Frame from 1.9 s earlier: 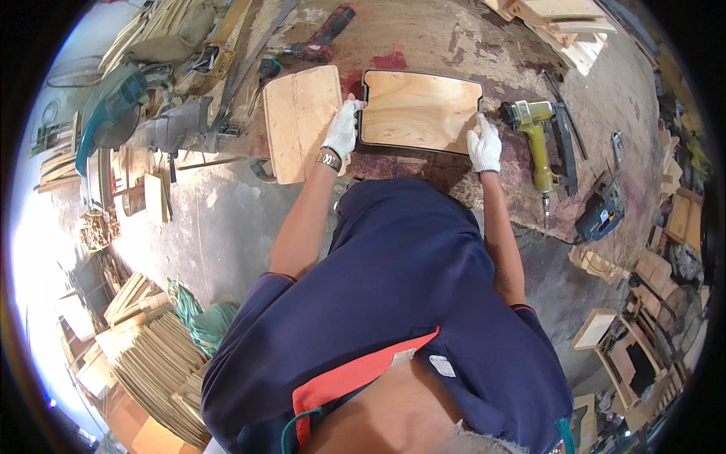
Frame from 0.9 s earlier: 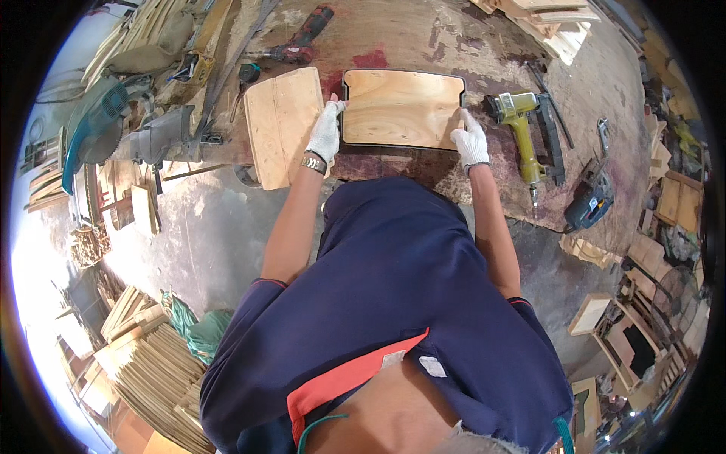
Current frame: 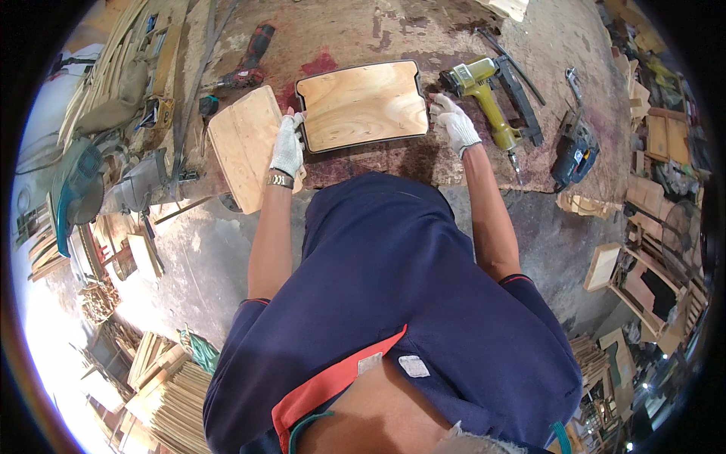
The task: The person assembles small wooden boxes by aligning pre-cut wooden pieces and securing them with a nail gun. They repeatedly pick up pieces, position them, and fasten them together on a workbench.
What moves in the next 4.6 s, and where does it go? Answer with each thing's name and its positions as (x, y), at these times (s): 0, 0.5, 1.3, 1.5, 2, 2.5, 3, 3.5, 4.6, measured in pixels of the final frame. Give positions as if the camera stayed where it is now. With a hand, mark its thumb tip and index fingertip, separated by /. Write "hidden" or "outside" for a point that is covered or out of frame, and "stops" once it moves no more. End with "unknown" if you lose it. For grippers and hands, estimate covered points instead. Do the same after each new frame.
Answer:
ribbed wooden panel with wavy grain: (362, 106) (356, 105) (317, 99) (279, 137) (199, 180) (230, 146) (245, 154) (245, 153) (253, 151)
left hand: (286, 113)/(294, 109) (289, 105)/(293, 100) (289, 129)/(277, 119) (283, 147)/(264, 148) (228, 173)/(206, 165) (208, 166)/(192, 168) (253, 168)/(235, 171) (255, 168)/(236, 169) (258, 205)/(260, 180)
right hand: (438, 122)/(430, 97) (412, 117)/(427, 91) (378, 75)/(377, 69) (323, 107)/(323, 94) (251, 124)/(251, 75) (278, 111)/(288, 99) (303, 144)/(314, 124) (290, 144)/(301, 140) (270, 86)/(271, 81)

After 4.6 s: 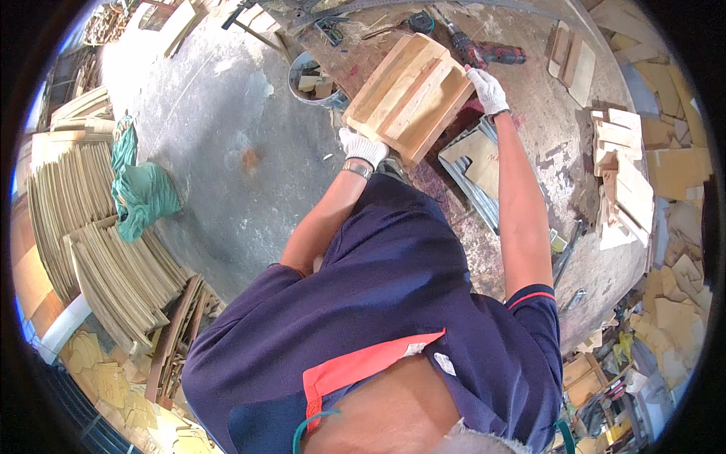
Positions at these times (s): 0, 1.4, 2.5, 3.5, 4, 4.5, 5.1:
ribbed wooden panel with patchwork seams: (630, 199) (630, 198) (535, 205) (500, 180) stops
left hand: (342, 121)/(364, 108) (381, 82)/(361, 68) (469, 149)/(474, 141) (441, 147)/(439, 132) (450, 147)/(447, 126) (454, 141)/(453, 126) (457, 133)/(459, 127)
right hand: (464, 76)/(465, 72) (612, 189)/(605, 189) (535, 230)/(534, 223) (510, 215)/(500, 209) (508, 212)/(511, 220) (484, 224)/(508, 217) (501, 219)/(511, 215)

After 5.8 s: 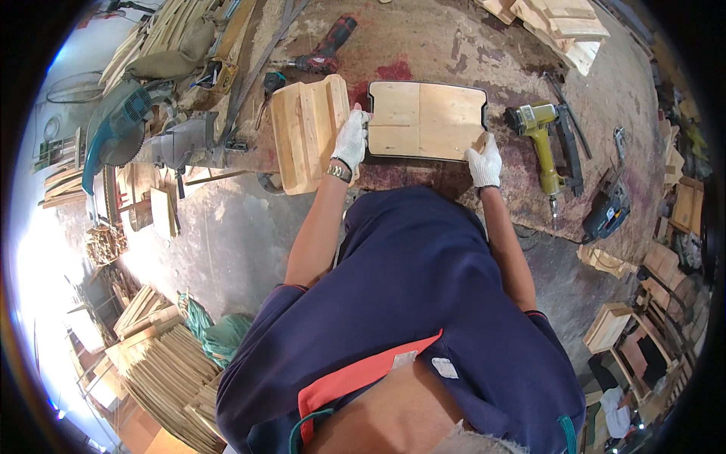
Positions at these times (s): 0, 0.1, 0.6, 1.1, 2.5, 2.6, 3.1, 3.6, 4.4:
ribbed wooden panel with patchwork seams: (427, 120) (427, 120) (427, 121) (424, 120) (464, 95) (462, 100) (337, 164) (304, 139) (317, 134)
left hand: (355, 107)/(373, 116) (359, 108)/(373, 118) (360, 112)/(357, 106) (353, 108)/(371, 115) (400, 125)/(394, 108) (405, 130)/(392, 109) (273, 131)/(312, 115) (275, 157)/(272, 140) (297, 140)/(278, 131)
right hand: (469, 146)/(481, 135) (471, 148)/(482, 133) (476, 156)/(482, 139) (467, 151)/(482, 137) (481, 119)/(490, 110) (487, 115)/(495, 106) (387, 160)/(374, 144) (333, 136)/(336, 119) (344, 127)/(365, 100)

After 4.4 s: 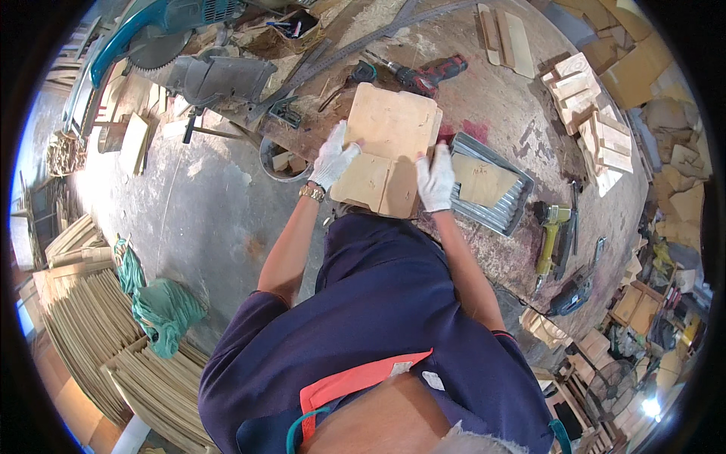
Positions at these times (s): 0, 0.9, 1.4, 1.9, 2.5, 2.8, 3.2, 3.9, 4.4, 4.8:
ribbed wooden panel with plain tan face: (607, 142) (607, 142) (607, 142) (611, 144) (608, 149) (580, 164) (560, 178) (497, 193) (481, 185) (483, 185)
left hand: (360, 145)/(337, 123) (353, 143)/(334, 124) (409, 161)/(398, 121) (415, 175)/(408, 134) (462, 158)/(459, 111) (523, 202)/(547, 172) (507, 156)/(507, 140) (434, 186)/(427, 170) (430, 185)/(422, 167) (438, 183)/(427, 168)
right hand: (414, 156)/(442, 142) (412, 178)/(419, 167) (423, 175)/(432, 161) (587, 166)/(588, 171) (605, 161)/(605, 170) (576, 191)/(575, 192) (573, 229)/(575, 231) (526, 220)/(517, 219) (512, 208)/(503, 208) (511, 211)/(524, 208)

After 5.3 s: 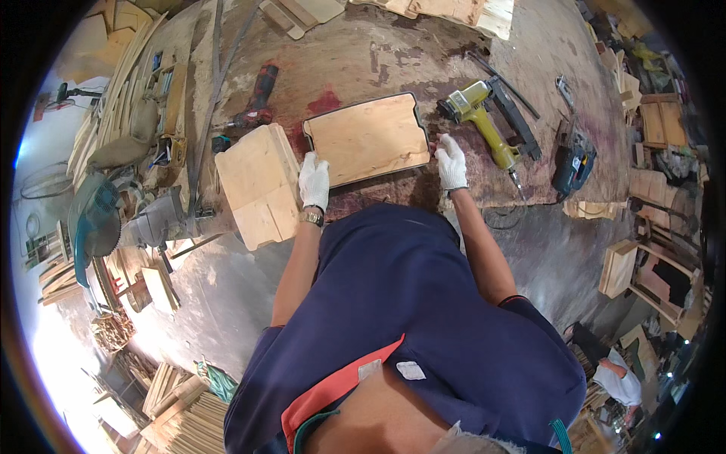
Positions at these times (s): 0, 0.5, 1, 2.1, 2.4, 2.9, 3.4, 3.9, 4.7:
ribbed wooden panel with plain tan face: (368, 140) (366, 140) (364, 141) (367, 140) (364, 140) (365, 141) (367, 140) (365, 139) (343, 118)
left hand: (324, 162)/(318, 155) (311, 154)/(319, 150) (287, 148)/(317, 148) (292, 150)/(314, 150) (287, 151)/(311, 148) (290, 150)/(318, 147) (296, 150)/(306, 147) (294, 143)/(301, 139) (301, 169)/(292, 157)
right hand: (439, 150)/(437, 136) (426, 145)/(426, 128) (419, 140)/(419, 123) (430, 142)/(428, 124) (414, 136)/(417, 120) (429, 139)/(429, 119) (437, 142)/(436, 130) (428, 144)/(437, 125) (395, 100)/(396, 90)

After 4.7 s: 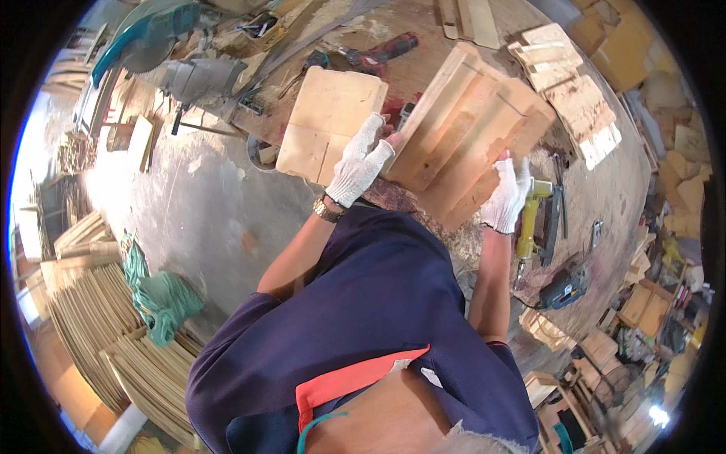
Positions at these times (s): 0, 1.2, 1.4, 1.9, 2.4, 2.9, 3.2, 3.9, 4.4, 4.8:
ribbed wooden panel with plain tan face: (468, 134) (334, 121) (337, 125) (336, 129) (327, 123) stops
ribbed wooden panel with dark streaks: (579, 108) (579, 108) (579, 108) (579, 108) (579, 108) (569, 102) (503, 110) (466, 160) (450, 161) (478, 168)
left hand: (396, 141)/(388, 124) (301, 133)/(286, 126) (304, 137)/(287, 126) (297, 138)/(290, 127) (294, 115)/(281, 101) (415, 127)/(409, 108) (459, 124)/(454, 121) (390, 134)/(390, 123) (389, 149)/(386, 131) (439, 179)/(448, 157)
right hand: (505, 153)/(507, 146) (357, 124)/(390, 103) (354, 135)/(390, 115) (347, 148)/(382, 128) (496, 122)/(494, 126) (557, 134)/(551, 133) (484, 174)/(472, 167) (506, 193)/(502, 189) (492, 195)/(485, 191) (508, 204)/(551, 192)

